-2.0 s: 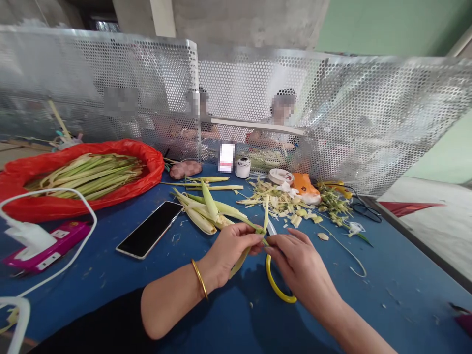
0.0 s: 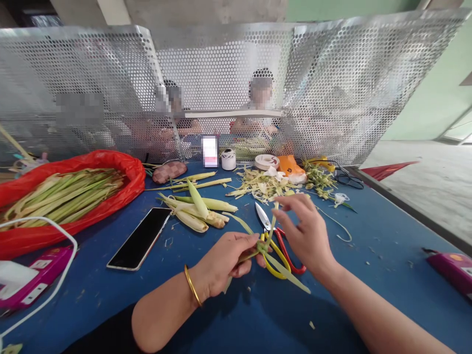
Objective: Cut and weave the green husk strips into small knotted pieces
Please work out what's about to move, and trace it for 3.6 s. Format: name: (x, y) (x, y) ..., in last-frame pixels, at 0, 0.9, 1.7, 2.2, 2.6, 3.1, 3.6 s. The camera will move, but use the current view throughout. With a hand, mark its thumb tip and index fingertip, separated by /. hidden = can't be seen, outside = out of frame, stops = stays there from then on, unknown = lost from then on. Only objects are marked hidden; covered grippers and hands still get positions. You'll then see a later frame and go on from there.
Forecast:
knotted green husk strips: (264, 247) (266, 256) (247, 220) (249, 225) (244, 221) (247, 227) (247, 228)
left hand: (263, 232)/(272, 253) (274, 267)/(268, 292) (253, 224)/(257, 217) (259, 227)/(262, 226) (252, 222)/(254, 222) (258, 228)/(253, 227) (252, 226)/(249, 225)
right hand: (273, 210)/(272, 207) (258, 235)/(261, 243) (256, 234)/(255, 241) (249, 244)/(257, 264) (251, 247)/(255, 262) (261, 238)/(262, 253) (265, 244)/(263, 261)

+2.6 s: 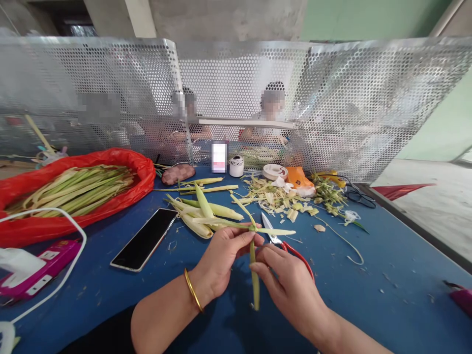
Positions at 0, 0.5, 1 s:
right hand: (259, 259)/(262, 275) (270, 250)/(270, 267) (274, 258)/(271, 276)

